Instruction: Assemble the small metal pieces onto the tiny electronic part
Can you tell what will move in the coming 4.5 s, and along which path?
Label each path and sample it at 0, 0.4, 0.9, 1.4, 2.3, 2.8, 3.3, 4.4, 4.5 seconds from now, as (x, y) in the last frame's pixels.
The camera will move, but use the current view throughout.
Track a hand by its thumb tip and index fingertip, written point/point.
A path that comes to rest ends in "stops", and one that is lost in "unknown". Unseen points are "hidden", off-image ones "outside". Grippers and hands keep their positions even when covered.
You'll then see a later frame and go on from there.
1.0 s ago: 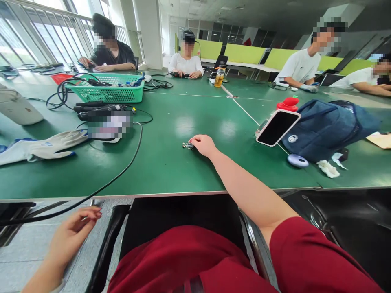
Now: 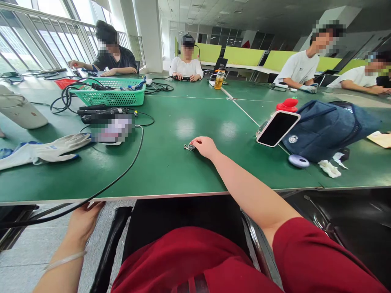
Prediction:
right hand: (193, 142)/(190, 146) (193, 142)/(190, 146) (193, 142)/(190, 146) (193, 142)/(190, 146) (193, 139)/(190, 141) (190, 137)/(187, 136) (189, 138)/(186, 139) (190, 143)/(191, 145) (190, 142)/(189, 144)

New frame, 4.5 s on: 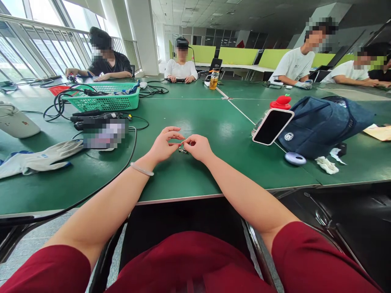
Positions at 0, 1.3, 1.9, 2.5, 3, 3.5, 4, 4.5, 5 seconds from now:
left hand: (180, 145)/(183, 140) (181, 148)/(183, 140) (179, 147)/(181, 139) (177, 145)/(180, 137) (177, 130)/(181, 138) (160, 122)/(173, 125) (172, 138)/(172, 125) (175, 145)/(175, 128) (182, 155)/(185, 141)
right hand: (184, 145)/(183, 146) (184, 148)/(185, 149) (184, 143)/(180, 144) (244, 163)/(246, 164) (271, 195)/(265, 201) (187, 144)/(188, 142) (187, 143)/(186, 145) (186, 149)/(185, 149) (183, 151)/(180, 150)

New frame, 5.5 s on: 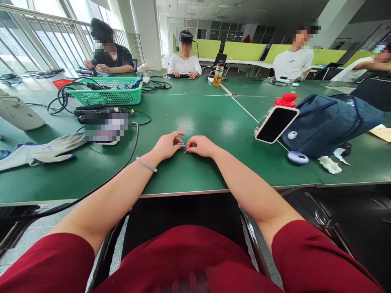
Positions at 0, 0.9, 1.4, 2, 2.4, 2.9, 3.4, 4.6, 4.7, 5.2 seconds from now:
tiny electronic part: (183, 145) (183, 141) (184, 141) (183, 140) (183, 140) (182, 140) (176, 138) stops
left hand: (182, 147)/(186, 136) (181, 144)/(185, 128) (184, 145)/(183, 127) (185, 143)/(183, 126) (184, 145)/(183, 125) (183, 143)/(186, 130) (176, 139)/(180, 137) (176, 143)/(179, 140) stops
right hand: (187, 151)/(188, 150) (186, 141)/(187, 145) (186, 140)/(187, 144) (185, 139)/(188, 143) (183, 138)/(186, 142) (184, 137)/(185, 142) (180, 148)/(177, 146) (182, 146)/(182, 149) (181, 145)/(181, 149) (179, 147)/(179, 150)

